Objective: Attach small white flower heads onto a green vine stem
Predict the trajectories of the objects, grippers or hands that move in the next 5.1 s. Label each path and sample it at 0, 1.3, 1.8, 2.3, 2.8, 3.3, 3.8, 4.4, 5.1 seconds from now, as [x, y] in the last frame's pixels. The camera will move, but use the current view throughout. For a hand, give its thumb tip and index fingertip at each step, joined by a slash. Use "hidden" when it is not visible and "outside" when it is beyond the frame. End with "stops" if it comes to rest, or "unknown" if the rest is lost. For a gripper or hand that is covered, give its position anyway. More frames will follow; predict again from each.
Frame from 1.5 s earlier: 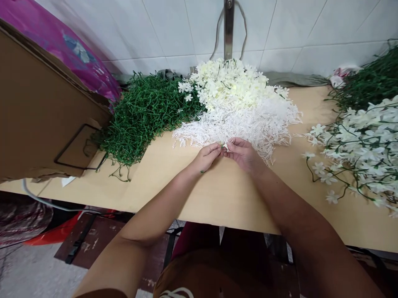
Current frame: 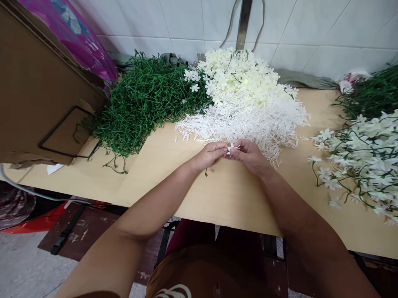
small white flower head: [231, 149] [230, 154] [232, 150] [231, 150] [230, 151] [231, 153] [231, 154] [229, 154] [226, 165]
left hand: [232, 149]/[223, 157] [235, 154]/[229, 160] [230, 149]/[227, 157] [232, 148]/[222, 158] [233, 145]/[223, 156] [232, 147]/[224, 159] [233, 149]/[226, 160] [236, 150]/[228, 159] [227, 143]/[222, 153]
right hand: [230, 151]/[233, 150] [226, 157]/[232, 154] [230, 151]/[231, 151] [229, 152]/[230, 152] [228, 151]/[231, 151] [229, 153]/[231, 154] [228, 154]/[231, 155] [226, 156]/[234, 154] [241, 123]/[243, 126]

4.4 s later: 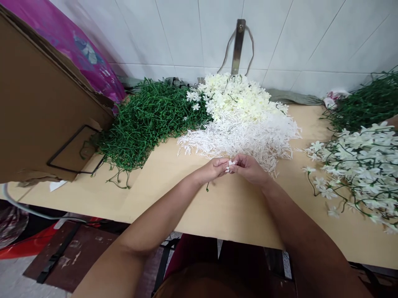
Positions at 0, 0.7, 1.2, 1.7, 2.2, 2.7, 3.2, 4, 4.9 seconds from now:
small white flower head: [230, 166] [227, 177] stops
small white flower head: hidden hidden hidden hidden [244, 112] [225, 154] [225, 156] stops
left hand: [237, 163]/[230, 172] [228, 157]/[223, 166] [226, 156]/[224, 165] [226, 155]/[224, 164] [226, 155]/[223, 164] [222, 148]/[222, 156] [230, 156]/[225, 154] [226, 155]/[226, 152] [227, 159]/[229, 152]
right hand: [227, 169]/[235, 167] [240, 138]/[242, 141] [245, 130]/[246, 131] [248, 117]/[243, 112] [249, 120]/[245, 117] [226, 152]/[224, 153] [224, 152]/[228, 152] [229, 156]/[229, 156] [227, 159]/[227, 160]

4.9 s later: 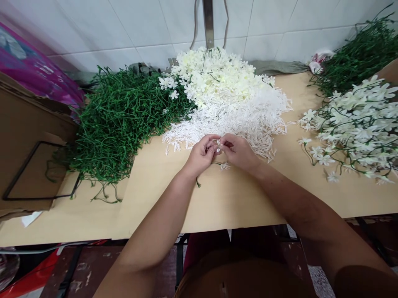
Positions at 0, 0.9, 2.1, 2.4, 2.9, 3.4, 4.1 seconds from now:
green vine stem: [208, 165] [210, 164] [206, 162] [202, 154] [201, 166] [200, 170] [198, 172]
small white flower head: [225, 166] [225, 166] [227, 169] [202, 171] [190, 185] [192, 188] [200, 190]
small white flower head: [218, 147] [213, 156] [214, 158] [217, 154] [221, 143] [219, 145] [216, 150]
left hand: [221, 147]/[222, 139] [205, 187]/[211, 179] [203, 166]/[208, 165] [214, 143]/[214, 148] [215, 148]/[209, 159] [216, 151]/[213, 159] [215, 148]/[210, 159]
right hand: [221, 147]/[221, 148] [211, 157]/[216, 154] [212, 163]/[216, 158] [218, 155]/[220, 153] [222, 144]/[225, 144] [220, 145]/[224, 145] [214, 152]/[218, 152]

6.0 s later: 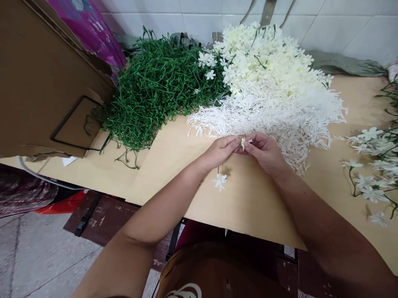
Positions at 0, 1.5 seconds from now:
green vine stem: [219, 166] [228, 162]
small white flower head: [220, 181] [242, 172]
left hand: [249, 138]/[238, 151] [241, 142]/[235, 149]

